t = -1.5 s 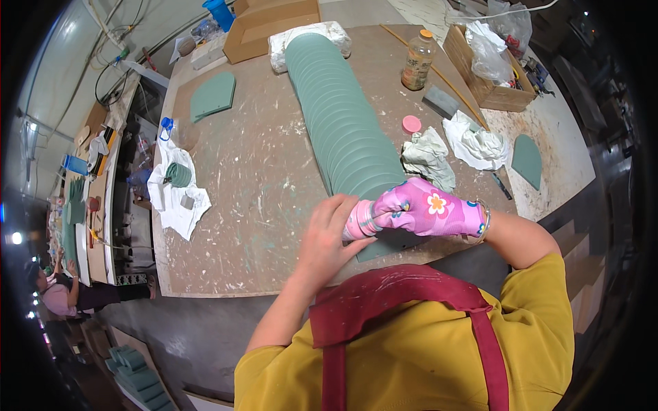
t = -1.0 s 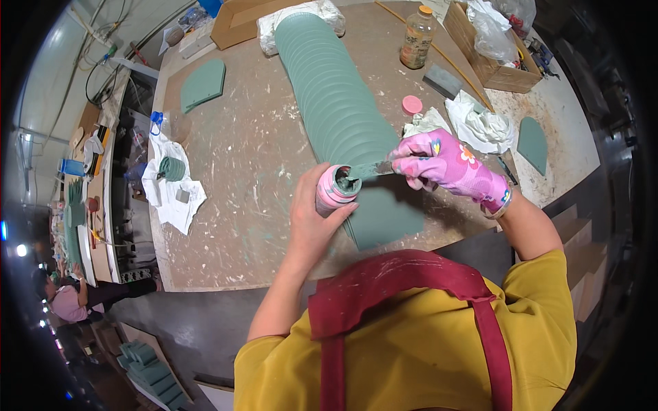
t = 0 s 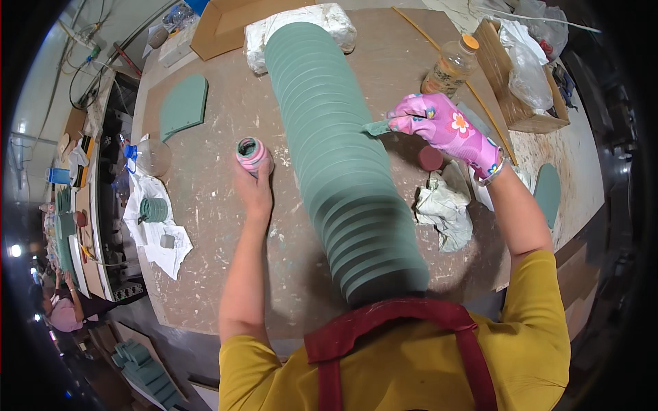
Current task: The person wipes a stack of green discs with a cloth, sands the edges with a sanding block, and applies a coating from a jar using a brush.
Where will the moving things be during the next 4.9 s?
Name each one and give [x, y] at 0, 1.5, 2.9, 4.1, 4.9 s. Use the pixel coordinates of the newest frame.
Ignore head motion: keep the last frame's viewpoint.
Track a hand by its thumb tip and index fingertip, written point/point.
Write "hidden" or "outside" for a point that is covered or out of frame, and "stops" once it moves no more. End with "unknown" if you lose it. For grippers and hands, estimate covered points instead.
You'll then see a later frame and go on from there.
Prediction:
small pink jar of green coating: [253, 157] [259, 147] [247, 129] stops
small flat green-coated brush: [380, 126] [316, 141] [359, 84] [353, 56] [331, 58]
left hand: [265, 157]/[242, 145] [272, 151]/[247, 140] [258, 126]/[236, 118] [259, 126]/[240, 120] [256, 129]/[234, 123]
right hand: [397, 119]/[395, 119] [325, 131]/[322, 123] [379, 75]/[372, 73] [368, 53]/[369, 53] [341, 48]/[347, 50]

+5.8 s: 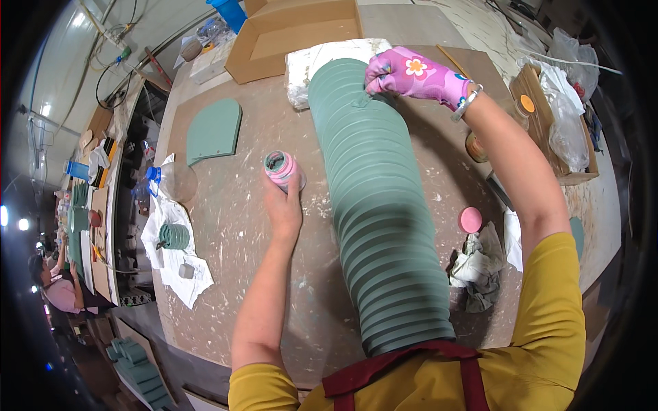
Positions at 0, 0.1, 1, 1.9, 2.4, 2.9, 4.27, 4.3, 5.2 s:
small pink jar of green coating: [282, 171] [282, 170] [279, 160] [416, 380] stops
small flat green-coated brush: [363, 100] [359, 89] [447, 123] [455, 284] [427, 258] [398, 251] hidden hidden [382, 271]
left hand: [296, 171]/[274, 160] [295, 171]/[274, 159] [292, 161]/[267, 148] [415, 375]/[422, 347] [418, 374]/[423, 346] stops
right hand: [369, 85]/[373, 84] [368, 82]/[371, 80] [464, 132]/[457, 127] [472, 268]/[472, 254] [439, 239]/[438, 227] [411, 226]/[406, 216] [360, 264]/[358, 255] [360, 263]/[357, 254] [394, 246]/[389, 238]

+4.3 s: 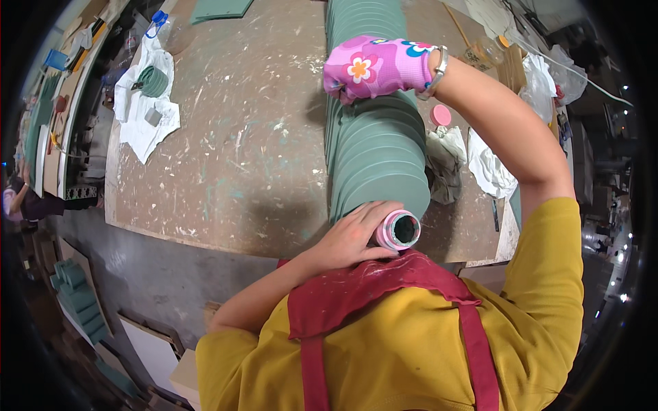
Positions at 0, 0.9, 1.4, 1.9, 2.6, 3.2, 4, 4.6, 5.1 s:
small pink jar of green coating: [398, 230] [397, 229] [391, 227] [389, 227] [393, 196] [441, 193] [492, 93] [499, 96] [499, 96]
small flat green-coated brush: hidden [375, 94] [430, 97] [400, 93] [469, 176] [466, 184] [502, 88] [507, 92] [507, 92]
crumpled stained off-white cloth: [445, 162] [445, 162] [445, 162] [445, 162] [445, 162] [445, 162] [445, 162] [442, 147] [431, 201]
left hand: [390, 254]/[399, 205] [391, 255]/[399, 203] [387, 251]/[396, 201] [386, 247]/[394, 199] [396, 219]/[393, 164] [443, 220]/[442, 162] [348, 221]/[311, 161] [358, 208]/[319, 152] [369, 201]/[332, 145]
right hand: [351, 96]/[349, 89] [387, 82]/[383, 76] [446, 91]/[445, 91] [415, 92]/[414, 83] [486, 173]/[477, 160] [489, 231]/[506, 152] [488, 87]/[498, 81] [433, 158]/[441, 135] [430, 201]/[433, 173]

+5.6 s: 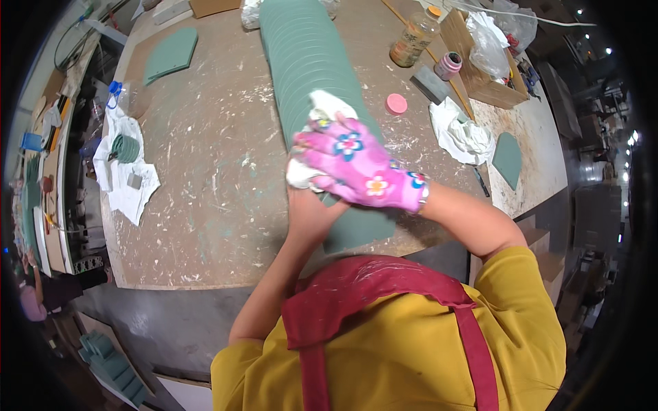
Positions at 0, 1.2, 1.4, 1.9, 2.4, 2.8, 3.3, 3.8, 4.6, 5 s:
crumpled stained off-white cloth: [319, 139] [339, 96] [390, 94] [324, 63] [296, 71] [320, 58] [279, 65] [364, 54] [302, 23] [335, 28]
left hand: [352, 194]/[314, 145] [348, 199]/[302, 149] [322, 175]/[280, 137] [321, 113]/[282, 87] [323, 114]/[283, 91] [324, 114]/[281, 90] [319, 120]/[282, 98] [297, 67]/[263, 53] [304, 66]/[273, 35] [292, 33]/[262, 24]
right hand: [319, 178]/[302, 150] [348, 110]/[339, 93] [396, 92]/[395, 84] [336, 65]/[327, 51] [313, 74]/[301, 65] [327, 58]/[323, 49] [289, 89]/[281, 83] [370, 39]/[370, 36] [282, 39]/[274, 33] [333, 21]/[333, 15]

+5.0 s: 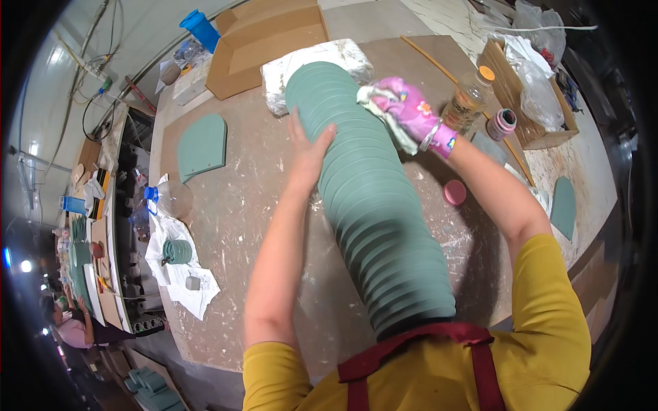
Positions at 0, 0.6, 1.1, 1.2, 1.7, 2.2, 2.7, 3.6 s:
crumpled stained off-white cloth: [382, 111] [362, 97] [350, 92] [315, 103] [343, 87] [394, 96] [372, 80] [434, 124]
left hand: [334, 123]/[298, 108] [339, 122]/[309, 102] [339, 122]/[306, 114] [335, 124]/[304, 116] [336, 124]/[307, 118] [337, 122]/[308, 116] [336, 124]/[308, 119] [331, 122]/[303, 115]
right hand: [377, 97]/[376, 86] [353, 89]/[351, 80] [344, 86]/[342, 79] [317, 109]/[312, 99] [345, 83]/[343, 76] [386, 80]/[387, 74] [371, 74]/[370, 66] [431, 108]/[433, 104]

